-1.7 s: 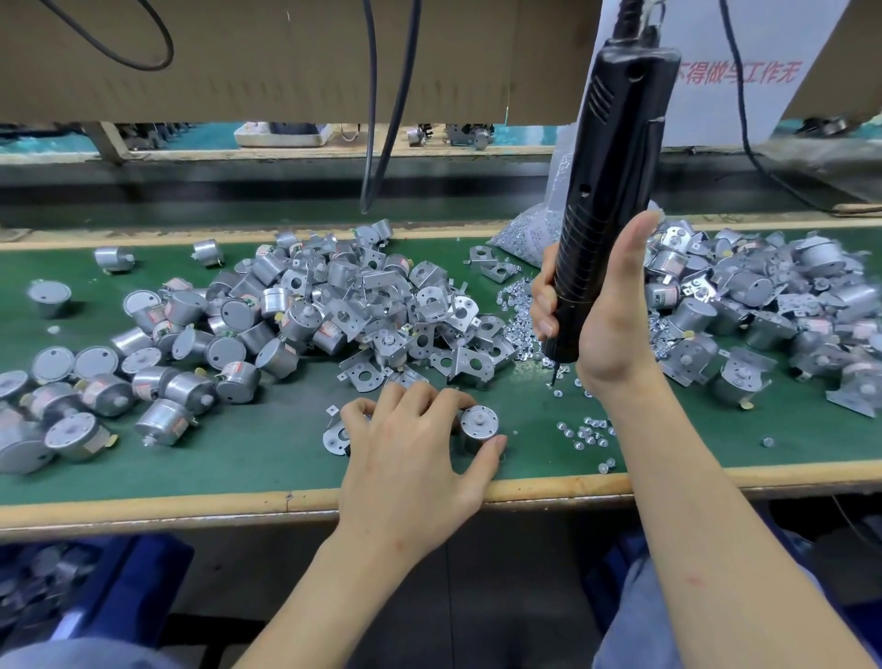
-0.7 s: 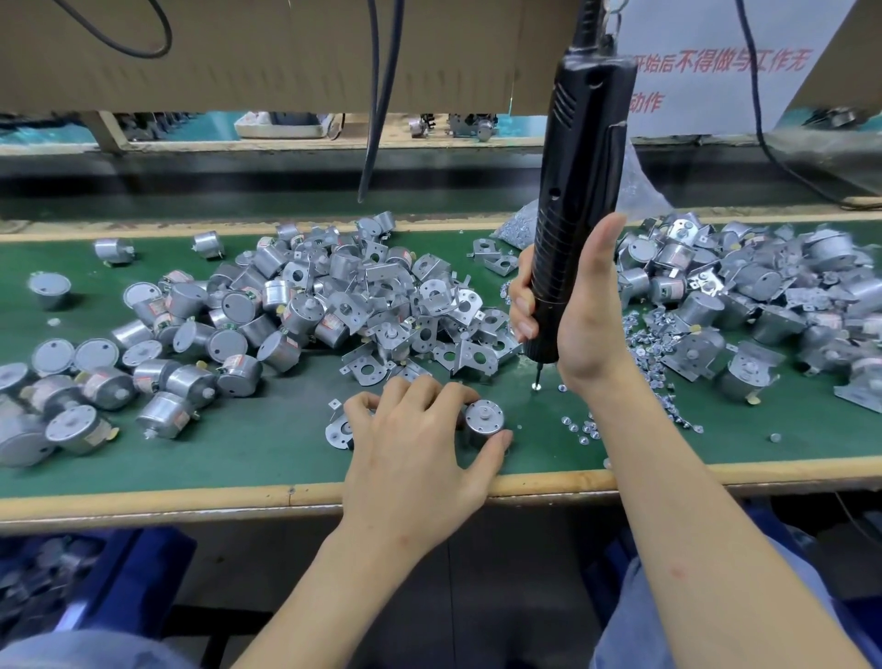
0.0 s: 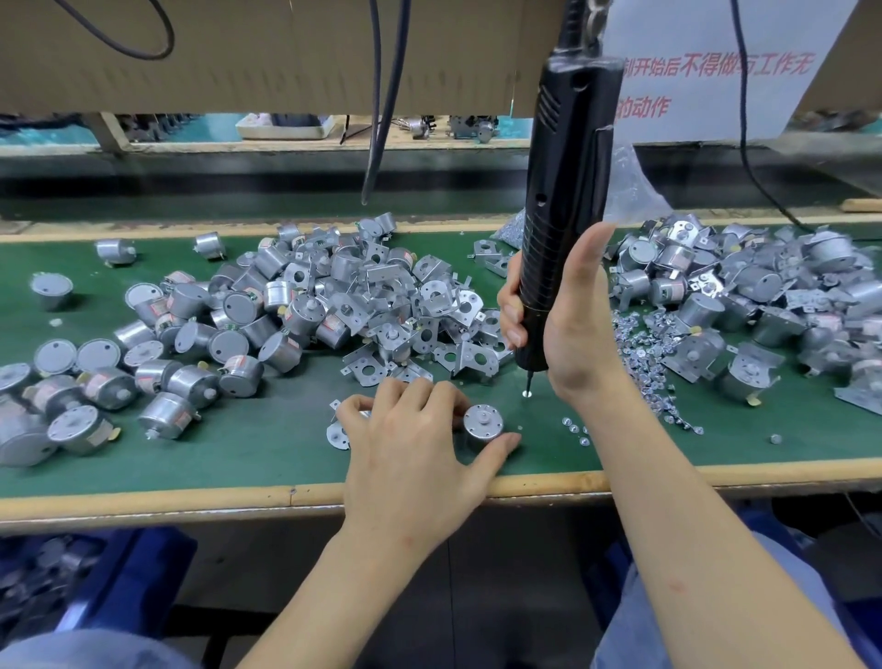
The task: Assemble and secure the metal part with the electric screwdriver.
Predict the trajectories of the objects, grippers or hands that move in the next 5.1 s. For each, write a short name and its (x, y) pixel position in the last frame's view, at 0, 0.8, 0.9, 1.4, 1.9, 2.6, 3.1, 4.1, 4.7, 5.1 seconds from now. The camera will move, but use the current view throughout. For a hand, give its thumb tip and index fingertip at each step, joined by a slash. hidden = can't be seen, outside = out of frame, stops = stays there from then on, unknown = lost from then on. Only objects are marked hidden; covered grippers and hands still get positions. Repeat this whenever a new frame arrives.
black electric screwdriver: (565, 204) (539, 184) (544, 183) (560, 172) (570, 164) (575, 173) (548, 194) (530, 211) (548, 190) (574, 207)
metal mounting bracket: (340, 432) (360, 429) (360, 426) (439, 404) (475, 410) (479, 418) (482, 419) (480, 422) (482, 415) (469, 408)
small silver screw: (526, 393) (511, 398) (512, 398) (526, 401) (521, 404) (511, 402) (489, 429) (490, 433) hidden hidden
left hand: (516, 431)/(462, 424) (363, 451)/(371, 412) (368, 447)/(369, 408) (451, 436)/(436, 367) (492, 440)/(483, 381) (495, 446)/(489, 390) (497, 442)/(482, 400) (498, 445)/(470, 424) (498, 443)/(481, 401) (487, 431)/(477, 380)
right hand: (607, 212)/(508, 290) (579, 204)/(487, 285) (585, 203)/(489, 282) (604, 200)/(497, 283) (624, 193)/(497, 277) (634, 213)/(499, 287) (598, 229)/(470, 309) (568, 244)/(458, 334) (616, 238)/(474, 311) (627, 222)/(511, 303)

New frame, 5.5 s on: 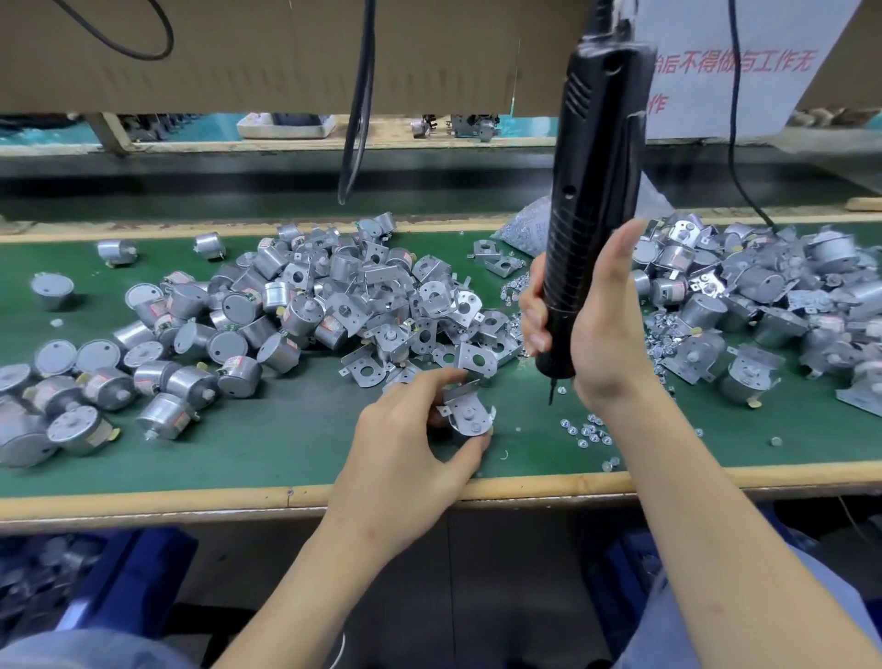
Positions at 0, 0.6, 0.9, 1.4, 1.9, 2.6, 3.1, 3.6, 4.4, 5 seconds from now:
black electric screwdriver: (590, 204) (607, 211) (617, 201) (611, 203) (605, 207) (530, 168) (505, 176) (509, 182) (499, 190) (480, 118)
silver cylindrical motor: (470, 423) (473, 423) (472, 423) (472, 424) (473, 424) (477, 427) (479, 427) (479, 427) (479, 424) (497, 414)
metal mounting bracket: (467, 411) (470, 411) (469, 411) (469, 412) (470, 412) (473, 415) (475, 415) (475, 415) (477, 414) (495, 401)
small silver screw: hidden hidden hidden (563, 392) (560, 393) (482, 401) (466, 398) (466, 400) (468, 400) hidden
left hand: (488, 432)/(470, 375) (491, 436)/(473, 381) (493, 435)/(472, 382) (493, 436)/(472, 383) (494, 438)/(473, 384) (495, 444)/(475, 394) (497, 441)/(471, 389) (498, 440)/(472, 389) (495, 437)/(472, 385) (509, 429)/(494, 398)
right hand: (640, 212)/(529, 290) (658, 217)/(552, 284) (667, 213)/(555, 280) (660, 214)/(549, 283) (653, 213)/(545, 282) (570, 203)/(464, 281) (539, 201)/(442, 285) (541, 211)/(446, 290) (530, 210)/(447, 308) (481, 312)/(481, 286)

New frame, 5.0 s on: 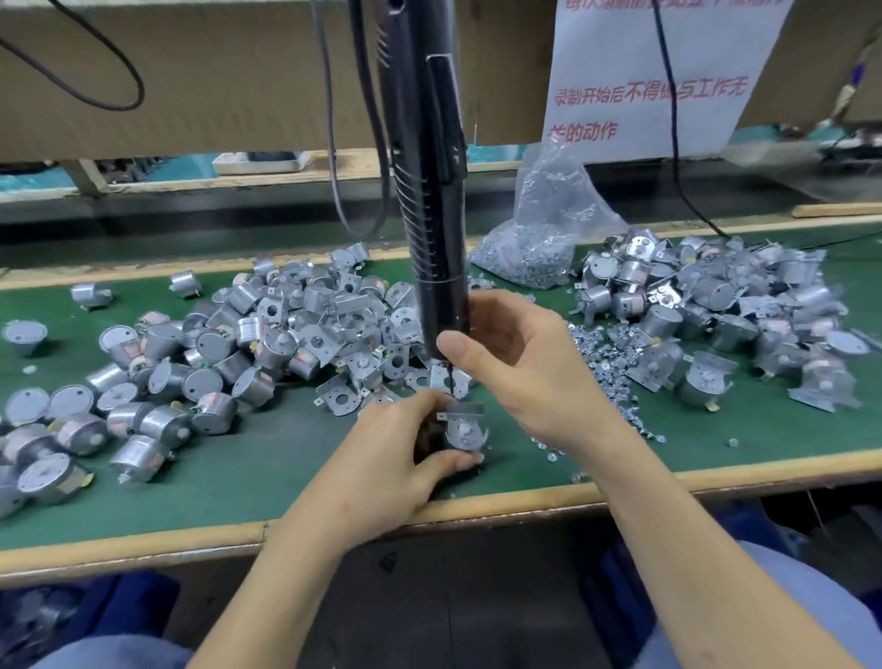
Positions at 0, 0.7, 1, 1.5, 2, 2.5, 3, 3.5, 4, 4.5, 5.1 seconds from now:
black electric screwdriver: (429, 159) (377, 129) (377, 129) (377, 129) (402, 168) (469, 173) (552, 203) (555, 222) (564, 221) (565, 224) (536, 226)
silver cylindrical motor: (254, 388) (254, 388) (254, 388) (254, 388) (263, 391) (272, 395) (395, 392) (462, 447) stops
small silver screw: hidden hidden hidden hidden hidden hidden hidden hidden (547, 393) (548, 390) (517, 400)
left hand: (477, 449)/(462, 419) (585, 391)/(541, 317) (566, 417)/(553, 370) (407, 406)/(399, 391) (274, 406)/(238, 370) (285, 399)/(255, 388) (407, 409)/(403, 361) (485, 461)/(455, 436) (478, 453)/(454, 436) (476, 452)/(457, 435) (489, 450)/(448, 429)
right hand: (439, 339)/(440, 313) (768, 249)/(672, 286) (806, 240)/(665, 254) (408, 294)/(457, 240) (367, 261)/(382, 257) (461, 170)/(414, 245) (597, 181)/(510, 248) (592, 208)/(513, 273) (604, 210)/(522, 278) (604, 216)/(521, 282) (576, 224)/(493, 290)

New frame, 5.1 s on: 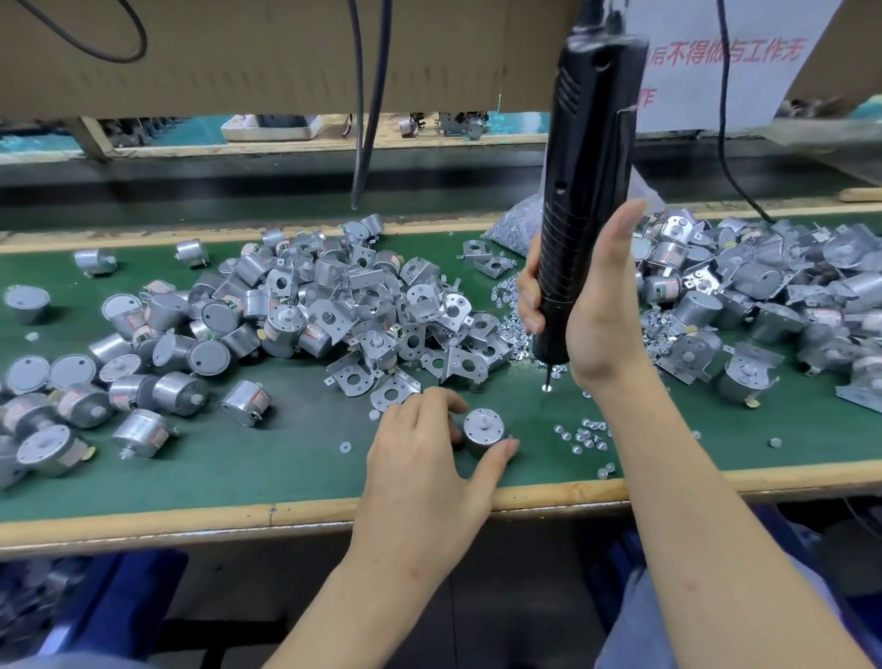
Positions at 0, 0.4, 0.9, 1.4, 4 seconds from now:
black electric screwdriver: (584, 193) (575, 186) (544, 175) (538, 167) (536, 204)
metal mounting bracket: (394, 392) (394, 392) (413, 369) (473, 417) (485, 427)
small silver screw: (547, 388) (545, 386) (524, 398) (521, 402) (488, 438)
left hand: (512, 440)/(469, 415) (396, 401)/(373, 396) (414, 388)/(404, 407) (513, 427)/(461, 396) (497, 447)/(477, 414)
right hand: (639, 190)/(528, 267) (626, 185)/(518, 260) (595, 183)/(492, 261) (597, 182)/(485, 269) (543, 209)/(458, 326)

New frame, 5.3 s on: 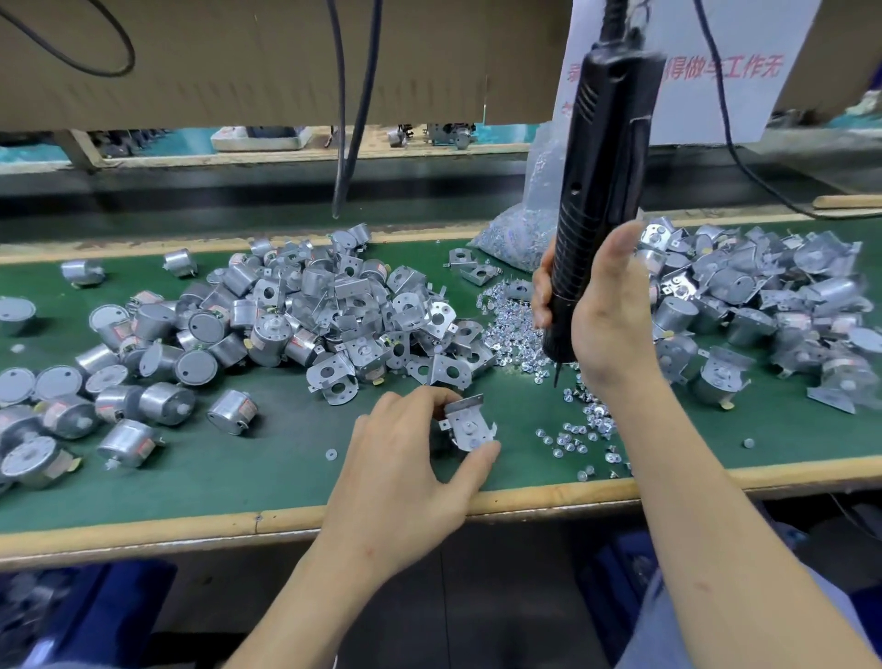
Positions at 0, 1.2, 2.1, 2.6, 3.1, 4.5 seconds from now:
black electric screwdriver: (598, 197) (572, 203) (570, 197) (517, 180) (498, 190) (493, 207)
small silver screw: hidden (537, 389) (537, 389) (471, 417) (465, 416) hidden
right hand: (638, 203)/(539, 265) (593, 218)/(521, 271) (597, 215)/(517, 271) (559, 216)/(448, 282) (535, 223)/(437, 287) (467, 248)/(449, 302)

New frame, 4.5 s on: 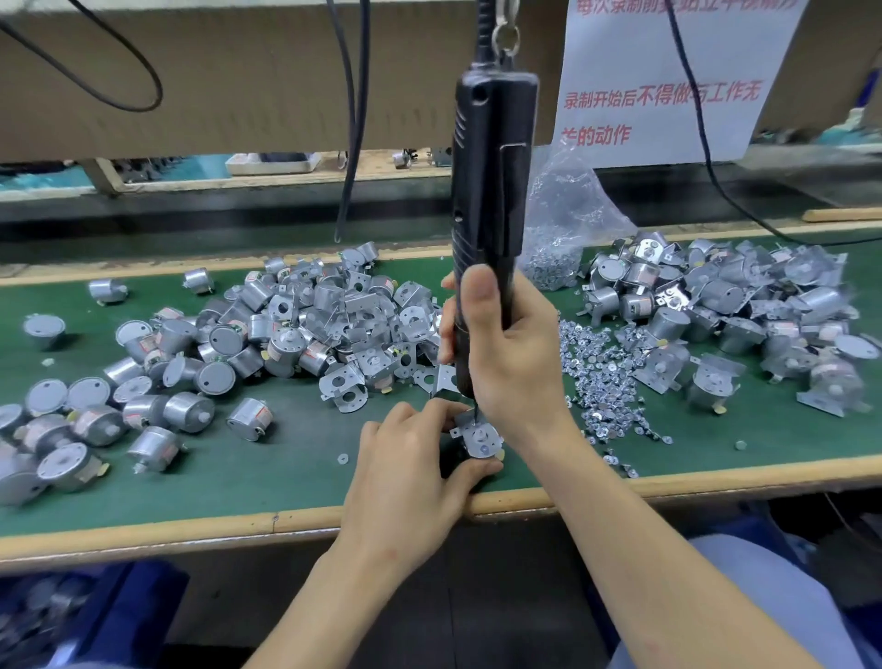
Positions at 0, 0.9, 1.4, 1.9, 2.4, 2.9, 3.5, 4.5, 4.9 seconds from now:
black electric screwdriver: (489, 228) (456, 105) (456, 105) (441, 159) (537, 174) (565, 211) (558, 227) (566, 218) (558, 220)
silver cylindrical motor: (249, 419) (249, 419) (249, 419) (283, 407) (319, 394) (466, 433) stops
left hand: (504, 456)/(475, 418) (612, 380)/(568, 315) (534, 401)/(520, 372) (306, 417)/(269, 400) (330, 402)/(322, 369) (487, 449)/(462, 425) stops
right hand: (465, 265)/(451, 313) outside/(763, 266) (566, 252)/(546, 264) (384, 279)/(403, 266) (544, 183)/(500, 271) (590, 213)/(529, 286) (578, 229)/(524, 300) (587, 227)/(526, 299) (581, 231)/(522, 302)

